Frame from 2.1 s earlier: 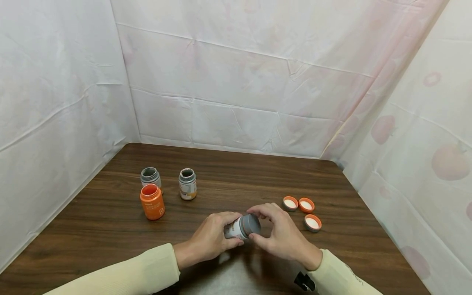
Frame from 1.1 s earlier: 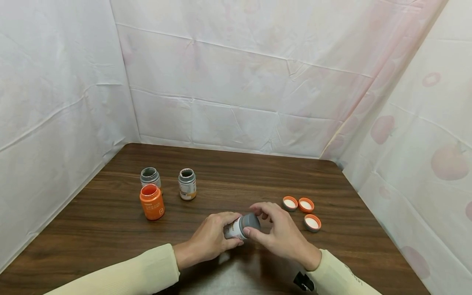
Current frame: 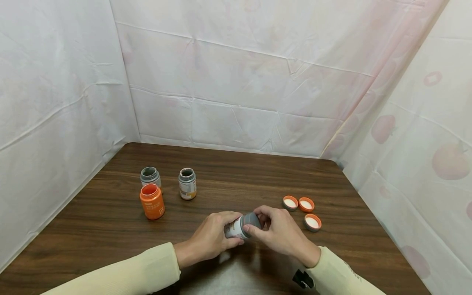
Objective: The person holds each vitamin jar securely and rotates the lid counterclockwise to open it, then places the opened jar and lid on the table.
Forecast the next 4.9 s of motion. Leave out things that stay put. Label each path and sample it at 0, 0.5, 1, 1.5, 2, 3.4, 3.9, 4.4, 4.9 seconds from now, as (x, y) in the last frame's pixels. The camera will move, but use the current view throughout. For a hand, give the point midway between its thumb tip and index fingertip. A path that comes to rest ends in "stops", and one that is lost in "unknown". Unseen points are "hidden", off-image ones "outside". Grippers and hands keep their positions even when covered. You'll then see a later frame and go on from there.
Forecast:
gray vitamin jar with foil seal: (235, 229) (235, 229) (236, 229) (236, 229) (236, 229) (236, 226) (234, 225) (231, 222) (228, 220)
gray lid with orange inner rim: (250, 225) (251, 225) (251, 226) (251, 225) (251, 226) (259, 223) stops
left hand: (244, 235) (244, 235) (244, 235) (244, 236) (245, 236) (241, 232) (239, 229) (236, 226) (233, 223)
right hand: (247, 225) (248, 228) (248, 229) (246, 223) (247, 227) (255, 227) stops

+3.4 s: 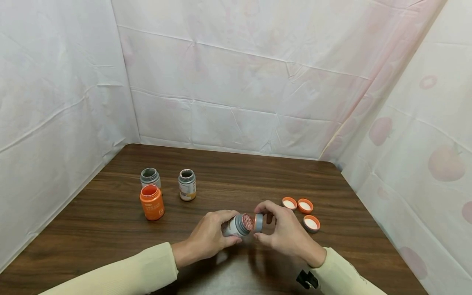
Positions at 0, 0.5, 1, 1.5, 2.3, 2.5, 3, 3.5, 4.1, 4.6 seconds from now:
gray vitamin jar with foil seal: (235, 227) (234, 225) (230, 222) (228, 221) (222, 217) (218, 215) (212, 211) (208, 211) stops
gray lid with orange inner rim: (258, 224) (260, 224) (260, 224) (260, 224) (263, 224) (267, 222) (276, 218) (285, 216) (291, 219) (292, 222)
left hand: (241, 232) (239, 230) (236, 226) (232, 224) (225, 219) (222, 218) (214, 213) (209, 211) stops
right hand: (254, 227) (257, 228) (258, 227) (258, 227) (264, 228) (269, 226) (277, 223) (287, 220) (292, 221) (294, 225)

